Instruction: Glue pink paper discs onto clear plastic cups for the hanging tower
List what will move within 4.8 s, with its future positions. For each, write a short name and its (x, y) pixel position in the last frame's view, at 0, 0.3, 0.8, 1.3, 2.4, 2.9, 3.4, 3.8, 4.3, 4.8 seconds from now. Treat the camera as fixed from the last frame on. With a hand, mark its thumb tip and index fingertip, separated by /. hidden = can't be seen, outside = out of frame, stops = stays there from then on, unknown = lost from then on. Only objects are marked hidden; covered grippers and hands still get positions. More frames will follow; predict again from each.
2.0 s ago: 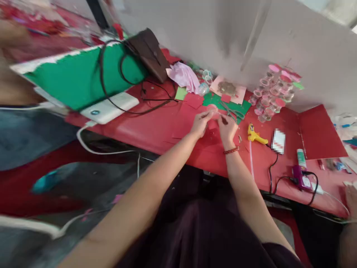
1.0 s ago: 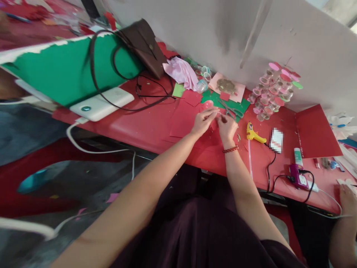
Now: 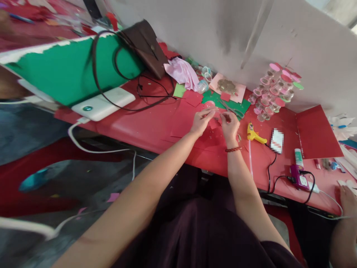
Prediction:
joined clear plastic cups with pink disc: (213, 109) (214, 109) (215, 113) (213, 109) (214, 110) (214, 111) (210, 106) (212, 107) (220, 105) (216, 107)
left hand: (217, 111)/(219, 111) (218, 112)/(221, 113) (214, 110)/(217, 110) (212, 107)/(215, 107) (217, 112)/(215, 109) (214, 110)/(212, 108) (212, 109)/(210, 101) (214, 111)/(212, 104) (214, 108)/(214, 106) (212, 107)/(212, 115)

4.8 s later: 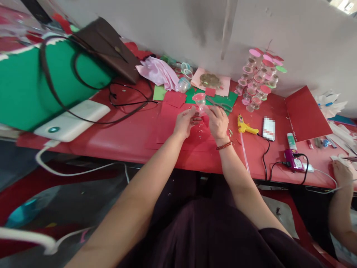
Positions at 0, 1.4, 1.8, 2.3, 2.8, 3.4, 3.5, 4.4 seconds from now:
joined clear plastic cups with pink disc: (201, 104) (192, 105) (193, 105) (193, 105) (193, 104) (194, 105) (196, 106) (193, 107)
left hand: (196, 104)/(198, 113) (202, 110)/(199, 109) (201, 109)/(200, 110) (202, 110)/(201, 109) (201, 109)/(201, 109) (203, 109)/(202, 109) (205, 111)/(203, 109) (195, 104)/(197, 110)
right hand: (209, 114)/(201, 110) (201, 111)/(200, 114) (202, 110)/(200, 113) (204, 110)/(203, 116) (204, 108)/(202, 112) (204, 109)/(204, 115) (204, 109)/(205, 116) (207, 108)/(208, 104)

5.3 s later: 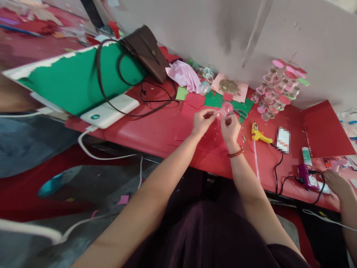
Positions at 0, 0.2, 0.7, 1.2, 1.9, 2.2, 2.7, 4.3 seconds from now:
right hand: (223, 117)/(226, 123) (223, 116)/(226, 123) (221, 119)/(220, 124) (220, 120)/(217, 120) (223, 118)/(221, 122) (222, 120)/(221, 124) (219, 121)/(217, 123) (218, 121)/(214, 118)

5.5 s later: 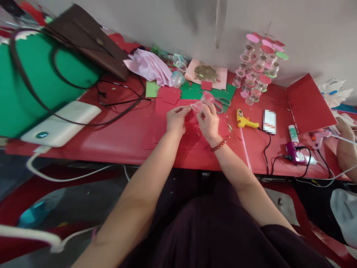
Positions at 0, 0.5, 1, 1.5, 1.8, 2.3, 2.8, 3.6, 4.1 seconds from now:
joined clear plastic cups with pink disc: (202, 103) (204, 102) (205, 100) (201, 102) (202, 103) (201, 105) (198, 103) (194, 104) (198, 101)
left hand: (191, 107)/(189, 107) (185, 100)/(184, 105) (197, 106)/(195, 105) (194, 104)/(194, 105) (194, 107)/(196, 107) (192, 109)/(193, 109) (182, 105)/(184, 105) (195, 103)/(199, 99) (204, 104)/(205, 100)
right hand: (200, 113)/(196, 111) (205, 111)/(204, 114) (206, 109)/(207, 113) (205, 107)/(206, 113) (205, 109)/(204, 110) (204, 111)/(202, 111) (205, 106)/(206, 109) (205, 107)/(203, 109) (210, 105)/(207, 105)

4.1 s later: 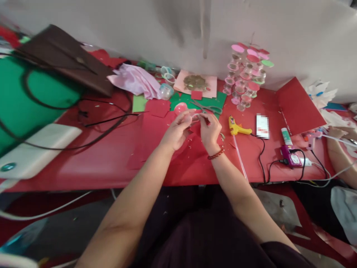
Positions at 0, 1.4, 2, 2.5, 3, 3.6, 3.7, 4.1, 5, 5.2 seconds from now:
joined clear plastic cups with pink disc: (187, 112) (190, 109) (187, 114) (178, 111) (179, 110) (175, 110) stops
left hand: (192, 116)/(194, 112) (196, 113)/(198, 114) (189, 112)/(191, 113) (183, 118)/(185, 113) (189, 126)/(184, 124) (183, 116)/(182, 112) (183, 117)/(181, 113) (185, 116)/(180, 113) (186, 112)/(186, 115) (187, 113)/(186, 117)
right hand: (200, 115)/(197, 116) (206, 116)/(201, 117) (201, 115)/(196, 118) (194, 115)/(192, 117) (192, 113)/(194, 117) (183, 115)/(184, 118) (184, 116)/(183, 118) (185, 115)/(184, 119) stops

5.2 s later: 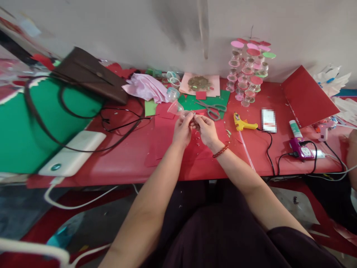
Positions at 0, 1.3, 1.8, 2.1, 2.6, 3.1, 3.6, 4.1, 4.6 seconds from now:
left hand: (192, 112)/(192, 116) (190, 112)/(193, 119) (189, 112)/(191, 120) (188, 111)/(192, 118) (186, 111)/(190, 117) (187, 110)/(190, 119) (186, 110)/(191, 118) (182, 108)/(187, 117) (177, 108)/(184, 115)
right hand: (192, 114)/(193, 118) (195, 117)/(197, 123) (195, 120)/(195, 125) (194, 120)/(195, 125) (189, 116)/(191, 122) (192, 116)/(195, 122) (193, 120)/(197, 124) (193, 120)/(196, 125) (206, 109)/(208, 114)

